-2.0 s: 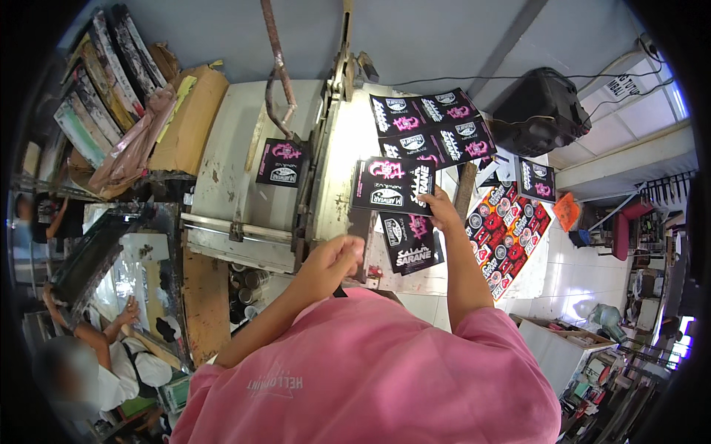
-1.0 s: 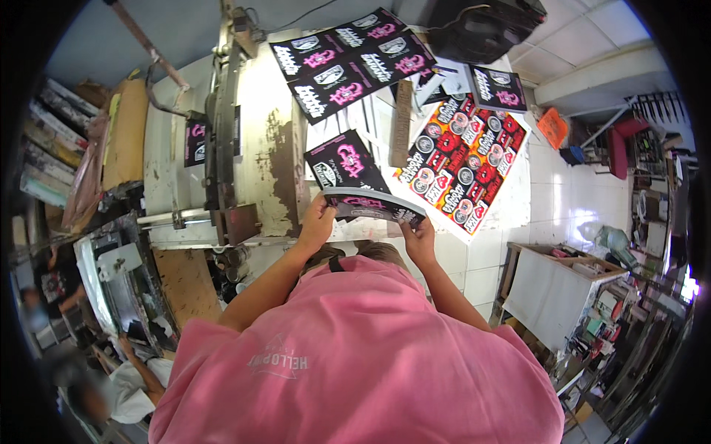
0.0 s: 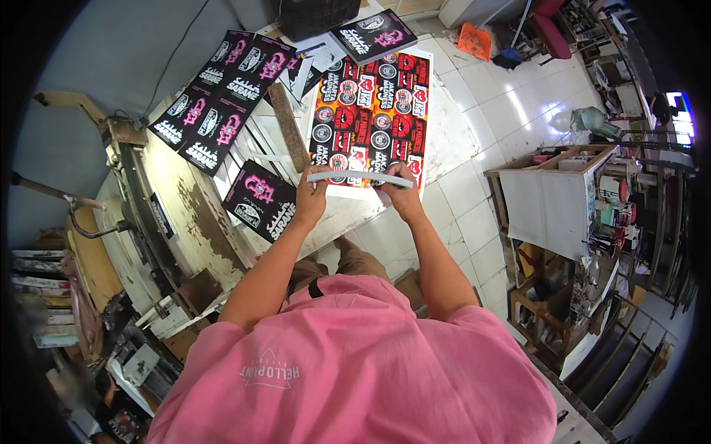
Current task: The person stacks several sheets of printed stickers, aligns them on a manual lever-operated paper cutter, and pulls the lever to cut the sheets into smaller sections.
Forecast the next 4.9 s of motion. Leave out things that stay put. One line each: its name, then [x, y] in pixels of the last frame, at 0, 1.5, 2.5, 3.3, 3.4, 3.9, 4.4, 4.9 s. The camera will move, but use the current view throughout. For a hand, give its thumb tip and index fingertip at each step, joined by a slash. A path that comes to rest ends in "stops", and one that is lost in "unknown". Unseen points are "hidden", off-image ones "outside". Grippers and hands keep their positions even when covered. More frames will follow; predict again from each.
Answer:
stack of black and pink sticker sheets: [360, 178] [217, 290] [193, 345] [205, 273] [214, 257] [279, 215] [311, 210] [364, 169]
stack of black and pink sticker sheets: [138, 241] [138, 241] [136, 234] [223, 189] [265, 183] [381, 145] [408, 132] [449, 118]
left hand: [325, 181]/[328, 170] [211, 326]/[208, 310] [197, 381]/[190, 367] [193, 315]/[190, 295] [197, 297]/[193, 275] [251, 246]/[249, 229] [286, 241]/[280, 227] [335, 184]/[332, 172]
right hand: [383, 184]/[389, 176] [219, 198]/[217, 202] [180, 190]/[177, 182] [300, 164]/[292, 155] [348, 166]/[341, 152] [409, 148]/[407, 134] [403, 148]/[412, 129] [439, 135]/[428, 132]

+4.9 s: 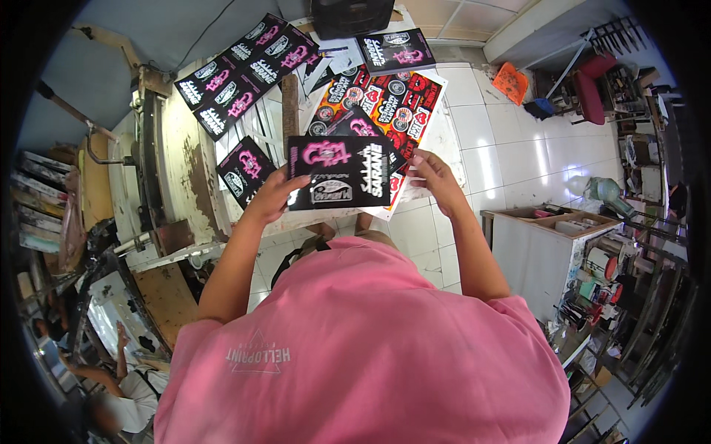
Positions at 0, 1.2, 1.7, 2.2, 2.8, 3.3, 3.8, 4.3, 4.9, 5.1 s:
stack of black and pink sticker sheets: [339, 172] [434, 169] [440, 145] [440, 141] [438, 144] [440, 147] [444, 156] [429, 145] [413, 150] [415, 149]
stack of black and pink sticker sheets: [358, 125] [358, 125] [361, 146] [368, 147] [360, 147] [360, 148] [359, 149] [349, 156] [348, 161] [347, 162]
left hand: [307, 179]/[311, 167] [350, 178]/[355, 187] [323, 148]/[324, 150] [324, 145]/[323, 146] [328, 143]/[327, 144] [327, 141]/[330, 143] [324, 142]/[330, 143] [311, 149]/[314, 147] [311, 154]/[314, 155] [312, 154]/[317, 156]
right hand: [417, 158]/[413, 154] [456, 187]/[462, 173] [460, 165]/[467, 154] [457, 164]/[465, 154] [457, 170]/[466, 155] [461, 170]/[467, 155] [462, 182]/[470, 167] [444, 166]/[451, 157] [432, 166]/[455, 168] [435, 165]/[462, 170]

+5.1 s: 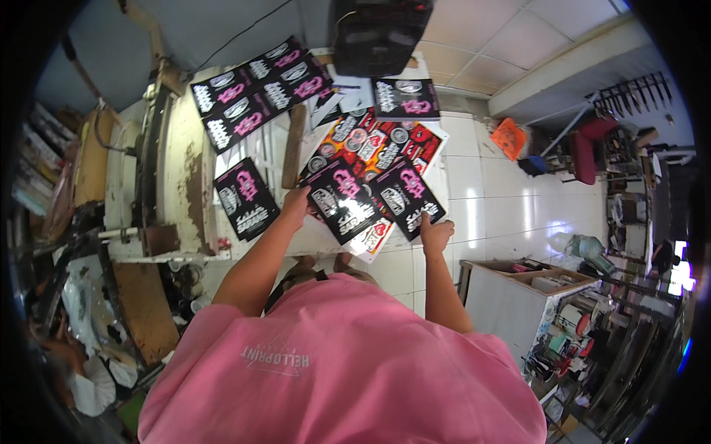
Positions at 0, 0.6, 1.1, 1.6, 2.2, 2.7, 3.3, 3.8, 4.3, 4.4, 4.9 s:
thin batch of black and pink sticker sheets: [404, 97] [404, 97] [403, 99] [401, 99] [401, 95] [402, 95] [427, 152] [350, 219] [349, 208] [354, 206] [341, 203]
left hand: [308, 186]/[312, 188] [323, 188]/[313, 176] [376, 112]/[370, 98] [374, 117]/[370, 104] [373, 116]/[370, 105] [380, 117]/[374, 105] [302, 183]/[306, 186] [332, 222]/[336, 214] [333, 213]/[335, 208] [339, 213]/[340, 209] [328, 206]/[329, 208]
right hand: [423, 214]/[448, 223] [447, 127]/[443, 119] [434, 122]/[428, 114] [431, 122]/[425, 119] [436, 86]/[424, 104] [421, 108]/[423, 101] [465, 146]/[456, 131] [365, 184]/[361, 174] [354, 186]/[356, 166] [358, 185]/[362, 165] [347, 180]/[354, 163]

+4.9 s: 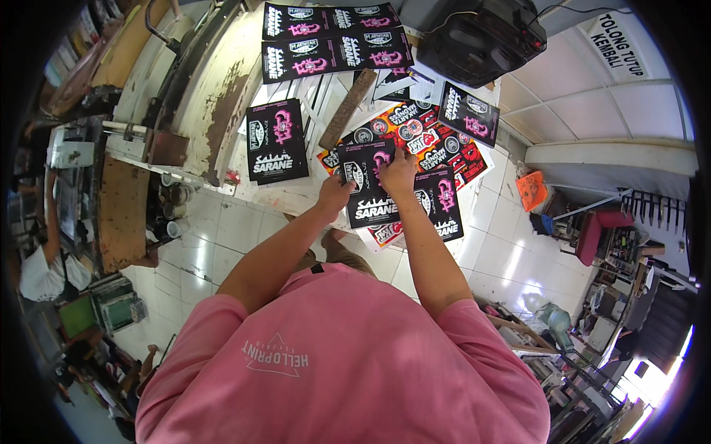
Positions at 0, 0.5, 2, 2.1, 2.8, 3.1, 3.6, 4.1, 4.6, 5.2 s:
stack of black and pink sticker sheets: [370, 184] [370, 184] [377, 185] [376, 186] [369, 199] [365, 201] [367, 202] [367, 203] [371, 199] [371, 198]
left hand: [354, 182]/[354, 183] [354, 182]/[354, 181] [361, 179]/[356, 173] [360, 181]/[355, 174] [339, 184]/[346, 164] [332, 192]/[338, 176] [337, 199]/[347, 181] [338, 201]/[346, 182] [343, 196]/[349, 179] [341, 195]/[349, 179]
right hand: [384, 164]/[398, 151] [381, 166]/[397, 155] [400, 214]/[402, 213] [394, 221]/[393, 220] [387, 218]/[393, 204] [379, 220]/[387, 206] [380, 220]/[392, 212] stops

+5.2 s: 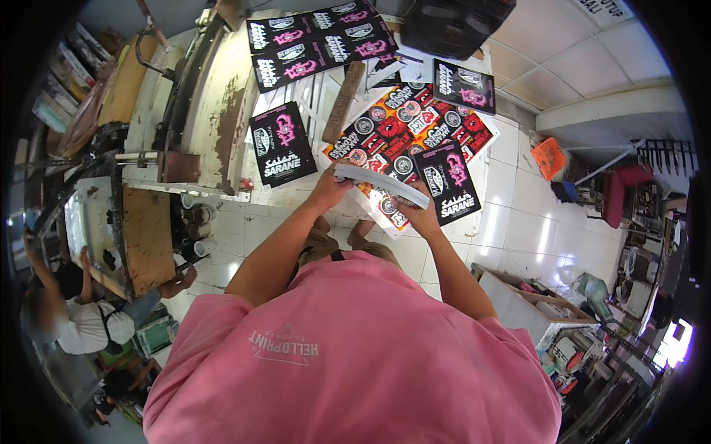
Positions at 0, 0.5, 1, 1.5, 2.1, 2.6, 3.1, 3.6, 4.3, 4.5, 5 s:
stack of black and pink sticker sheets: [382, 183] [379, 183] [387, 187] [385, 188] [383, 190] [389, 183] [381, 185] [388, 175] [407, 156] [410, 160] [384, 180]
left hand: [352, 185]/[357, 168] [350, 184]/[356, 167] [349, 188]/[352, 155] [378, 173]/[379, 159] [377, 183]/[376, 159] [375, 178]/[379, 155] [372, 178]/[372, 163] [370, 171]/[370, 158] [387, 179]/[380, 163] [386, 173]/[378, 160] [352, 187]/[351, 171]
right hand: [396, 204]/[405, 191] [395, 203]/[408, 188] [415, 199]/[412, 178] [410, 198]/[405, 174] [396, 187]/[405, 176] [393, 182]/[404, 175] [390, 182]/[400, 175] [393, 194]/[404, 170] [399, 176]/[393, 164] [405, 179]/[397, 162] [411, 193]/[417, 175]

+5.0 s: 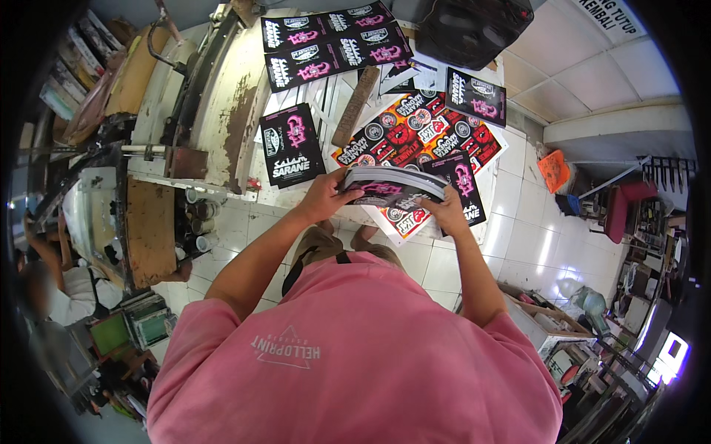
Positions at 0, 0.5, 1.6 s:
right hand: [418, 202]/[424, 184] [400, 206]/[406, 195] [400, 204]/[406, 194]

